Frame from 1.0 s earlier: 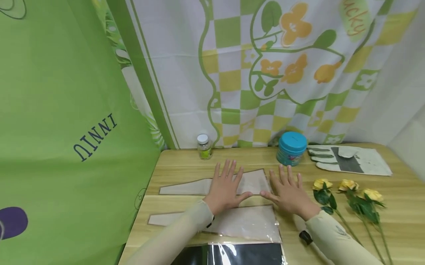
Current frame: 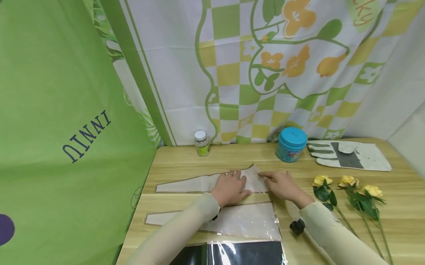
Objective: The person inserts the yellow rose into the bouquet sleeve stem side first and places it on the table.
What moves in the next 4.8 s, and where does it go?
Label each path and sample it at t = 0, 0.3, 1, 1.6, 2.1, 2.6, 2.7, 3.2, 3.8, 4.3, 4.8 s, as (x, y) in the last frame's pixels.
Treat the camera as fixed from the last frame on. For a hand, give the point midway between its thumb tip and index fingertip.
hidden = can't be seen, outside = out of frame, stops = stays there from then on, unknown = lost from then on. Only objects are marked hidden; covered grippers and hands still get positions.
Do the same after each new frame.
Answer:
pale pink bouquet sleeve: (207, 183) (209, 183) (221, 185) (225, 182) (220, 179) (221, 175) (223, 174) (232, 176) (238, 176) (235, 174) (234, 174)
yellow rose: (330, 198) (330, 198) (330, 198) (330, 198) (330, 198) (330, 198) (330, 198) (330, 198) (330, 198) (328, 201) (320, 165)
left hand: (250, 183) (250, 182) (255, 174) (253, 173) (252, 171) (252, 171) (252, 170) (256, 172) (259, 172) stops
right hand: (263, 175) (261, 174) (259, 173) (260, 176) (256, 174) (258, 171) (259, 170) (275, 174) (346, 212) (343, 212) (322, 178)

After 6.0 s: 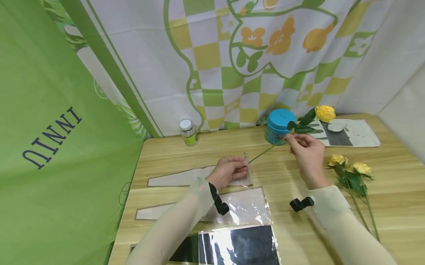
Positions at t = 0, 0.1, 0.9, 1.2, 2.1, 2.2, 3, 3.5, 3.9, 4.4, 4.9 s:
pale pink bouquet sleeve: (199, 174) (199, 174) (200, 174) (201, 173) (200, 173) (200, 173) (201, 172) (203, 165) (205, 166) (204, 169) (204, 169)
yellow rose: (300, 128) (301, 128) (285, 136) (281, 142) (276, 142) (275, 143) (270, 146) (274, 145) (280, 141) (268, 146) (260, 151)
left hand: (248, 161) (249, 161) (249, 158) (249, 157) (247, 156) (248, 156) (250, 155) (249, 155) (249, 156) (249, 153) (249, 151)
right hand: (290, 136) (290, 136) (278, 144) (272, 149) (272, 149) (270, 150) (274, 148) (276, 147) (282, 143) (270, 150) (264, 155)

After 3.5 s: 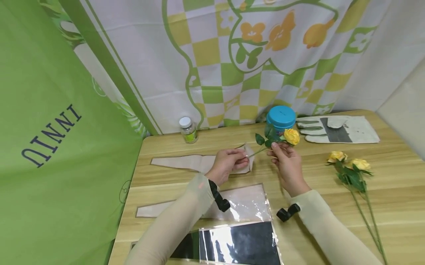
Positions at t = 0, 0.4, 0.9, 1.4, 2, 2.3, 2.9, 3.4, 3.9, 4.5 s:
pale pink bouquet sleeve: (203, 163) (205, 163) (204, 167) (203, 167) (201, 169) (201, 171) (198, 171) (196, 171) stops
yellow rose: (274, 142) (279, 138) (268, 144) (260, 148) (258, 149) (258, 148) (253, 151) (252, 151) (249, 151) (246, 153)
right hand: (276, 144) (281, 140) (270, 147) (264, 152) (265, 151) (263, 152) (267, 152) (269, 149) (265, 152) (266, 153)

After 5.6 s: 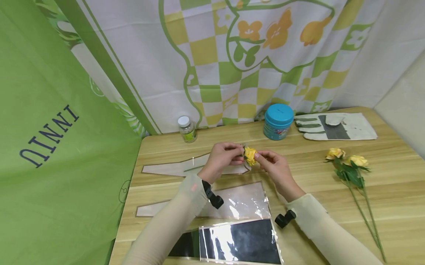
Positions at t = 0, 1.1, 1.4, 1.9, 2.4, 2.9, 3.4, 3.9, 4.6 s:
pale pink bouquet sleeve: (197, 163) (197, 163) (198, 162) (197, 163) (196, 163) (190, 166) (180, 168) (181, 166) (197, 162)
yellow rose: (243, 156) (244, 158) (242, 158) (202, 165) (228, 162) (221, 164) (216, 163) (217, 158) (215, 153)
left hand: (246, 149) (247, 150) (246, 150) (246, 148) (244, 146) (230, 145) (215, 156) (215, 154) (237, 177)
right hand: (257, 154) (251, 157) (249, 158) (246, 157) (248, 158) (251, 157) (245, 152) (242, 145) (260, 158)

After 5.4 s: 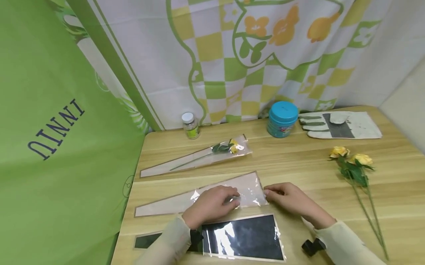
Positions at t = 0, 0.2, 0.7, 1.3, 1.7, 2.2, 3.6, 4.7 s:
pale pink bouquet sleeve: (203, 194) (200, 193) (194, 193) (199, 195) (194, 198) (191, 196) (196, 193) (195, 192)
left hand: (242, 199) (240, 197) (241, 193) (243, 185) (245, 181) (241, 180) stops
right hand: (265, 190) (262, 187) (255, 187) (251, 190) (246, 191) (247, 192) (354, 180) (344, 180)

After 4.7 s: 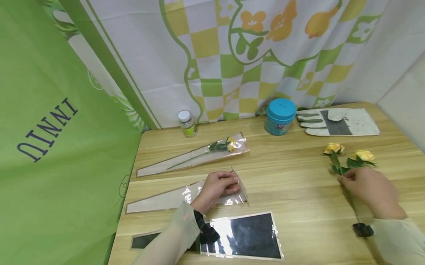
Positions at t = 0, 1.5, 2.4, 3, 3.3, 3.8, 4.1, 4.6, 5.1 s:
yellow rose: (339, 169) (294, 144) (281, 154) (277, 153) (272, 157) (270, 159) (273, 158) (272, 156) (262, 157)
left hand: (240, 177) (243, 175) (246, 173) (244, 173) (246, 172) (242, 171) (243, 171) (245, 172) (247, 169)
right hand: (342, 178) (290, 149) (278, 157) (275, 156) (268, 162) (269, 163) (276, 159) (273, 158) (266, 159)

